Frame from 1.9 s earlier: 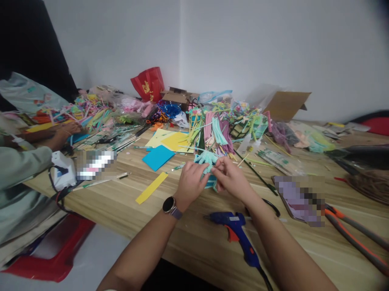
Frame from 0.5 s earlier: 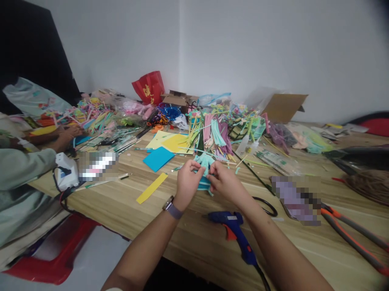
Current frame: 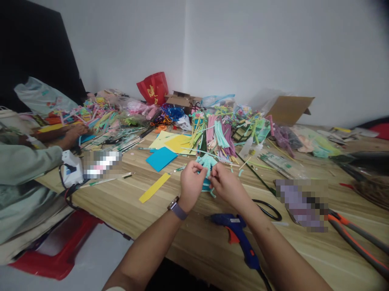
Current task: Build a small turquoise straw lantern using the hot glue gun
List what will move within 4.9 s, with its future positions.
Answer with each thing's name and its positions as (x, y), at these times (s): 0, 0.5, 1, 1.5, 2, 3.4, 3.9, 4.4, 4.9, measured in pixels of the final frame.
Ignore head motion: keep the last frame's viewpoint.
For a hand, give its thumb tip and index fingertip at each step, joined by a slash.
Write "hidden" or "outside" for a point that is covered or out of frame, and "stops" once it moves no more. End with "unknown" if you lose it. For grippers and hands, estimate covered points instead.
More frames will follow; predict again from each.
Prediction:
right hand: (211, 178)/(214, 177) (215, 178)/(216, 177) (215, 177)/(219, 173) (215, 177)/(217, 173) (217, 175)/(224, 175) (219, 169)/(218, 174) (213, 173)/(218, 169) stops

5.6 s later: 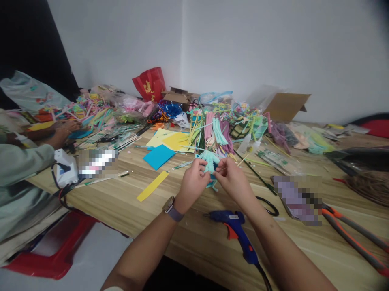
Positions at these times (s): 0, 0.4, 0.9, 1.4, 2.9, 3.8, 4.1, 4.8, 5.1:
left hand: (208, 173)/(207, 166) (208, 172)/(211, 165) (208, 170)/(210, 166) (206, 174)/(216, 165) (207, 171)/(204, 163) (210, 172)/(209, 162) (195, 165)/(200, 162) stops
right hand: (216, 173)/(218, 168) (218, 173)/(218, 168) (218, 169)/(214, 170) (217, 171)/(218, 165) (211, 167)/(214, 180) (212, 169)/(212, 174) (219, 168)/(220, 172) (224, 161)/(221, 164) (225, 161)/(220, 161)

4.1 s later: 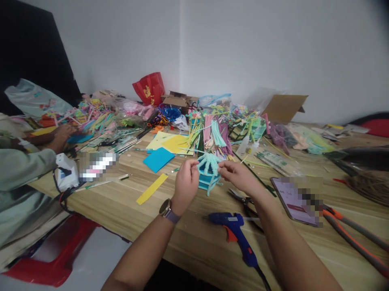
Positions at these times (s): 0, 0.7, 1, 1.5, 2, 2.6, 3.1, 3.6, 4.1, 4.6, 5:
thin wooden stick: (244, 159) (244, 159) (244, 159) (244, 159) (244, 159) (244, 159) (244, 159) (237, 160) (234, 193) (235, 193) (232, 197)
left hand: (193, 167)/(198, 164) (196, 166)/(199, 166) (195, 165)/(200, 163) (200, 167)/(200, 167) (208, 175)/(206, 171) (204, 174)/(202, 172) (198, 174)/(201, 170) (205, 177)/(204, 174) (233, 195)/(233, 183) (230, 199)/(228, 200) (225, 201)/(225, 201)
right hand: (217, 169)/(218, 174) (223, 163)/(219, 166) (223, 163)/(218, 163) (253, 173)/(253, 178) (251, 175)/(248, 176) (256, 168)/(252, 166) (255, 162)/(253, 165) (245, 164)/(241, 163) (241, 189)/(249, 186) (240, 191)/(241, 194) (239, 194)/(241, 200)

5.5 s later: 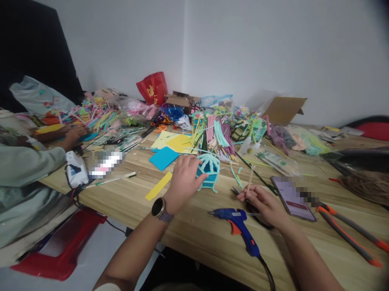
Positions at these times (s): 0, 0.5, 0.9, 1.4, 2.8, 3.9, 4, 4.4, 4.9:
turquoise straw lantern: (207, 171) (209, 171) (211, 173) (210, 175) (211, 174) (203, 166) (200, 162) (200, 165) (200, 165)
thin wooden stick: (249, 183) (253, 174) (222, 157) (214, 159) (212, 158) (239, 177) (245, 177) (239, 188) (235, 194)
left hand: (210, 178)/(204, 170) (209, 178)/(206, 170) (214, 179)/(209, 177) (214, 180)/(208, 177) (214, 180)/(208, 177) (207, 169)/(200, 163) (205, 167)/(198, 161) (202, 167)/(195, 160) (223, 199)/(232, 195)
right hand: (245, 193)/(243, 197) (245, 182)/(247, 181) (218, 160)/(221, 163) (211, 163)/(215, 163) (211, 161)/(212, 161) (239, 185)/(232, 181) (245, 186)/(237, 181) (245, 192)/(243, 191) (235, 199)/(230, 198)

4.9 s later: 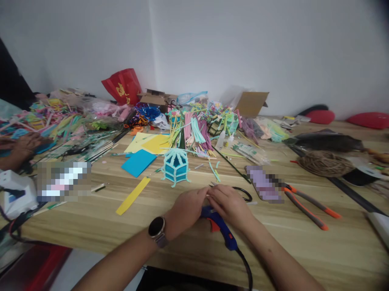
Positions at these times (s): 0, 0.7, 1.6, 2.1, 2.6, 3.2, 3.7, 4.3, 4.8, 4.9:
thin wooden stick: (209, 191) (192, 181) (195, 183) (197, 183) (195, 184) (194, 178) (191, 184) (187, 192) (193, 190) (193, 190)
blue hot glue gun: (216, 219) (216, 219) (216, 219) (216, 219) (216, 219) (209, 215) (237, 216) (225, 190) stops
black scissors: (239, 194) (239, 194) (230, 197) (222, 193) (223, 197) (223, 181) stops
left hand: (200, 197)/(209, 191) (187, 182)/(188, 187) (189, 186)/(191, 190) (190, 186)/(193, 188) (191, 186)/(194, 188) (189, 183)/(194, 179) (192, 185)/(196, 180) (195, 185)/(197, 183) (196, 187)/(201, 183) (196, 188)/(200, 183)
right hand: (211, 195)/(207, 195) (239, 174)/(243, 183) (232, 199)/(228, 191) (226, 197)/(221, 188) (232, 199)/(220, 188) (213, 227)/(217, 231) (240, 225)/(237, 225) (219, 194)/(221, 200) (219, 197)/(221, 206) (219, 198)/(222, 207)

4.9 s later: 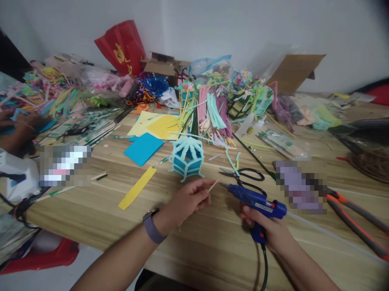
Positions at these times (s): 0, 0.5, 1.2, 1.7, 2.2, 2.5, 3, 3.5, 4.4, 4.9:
thin wooden stick: (208, 192) (209, 191) (209, 192) (209, 192) (209, 192) (209, 192) (209, 192) (211, 192) (203, 194) (203, 199)
blue hot glue gun: (258, 205) (258, 206) (257, 206) (257, 206) (258, 207) (258, 207) (258, 207) (239, 209) (234, 216) (234, 216)
short mint green pipe cleaner: (238, 159) (238, 159) (238, 159) (238, 159) (238, 159) (238, 159) (238, 159) (238, 159) (233, 158) (258, 159)
right hand: (242, 206)/(242, 213) (241, 208)/(241, 214) (239, 207)/(243, 216) (239, 207)/(244, 218) (240, 207)/(248, 221) (239, 207)/(249, 222) (240, 206)/(249, 222) (236, 222)/(227, 216) (240, 170)/(233, 172) (258, 172)/(251, 171)

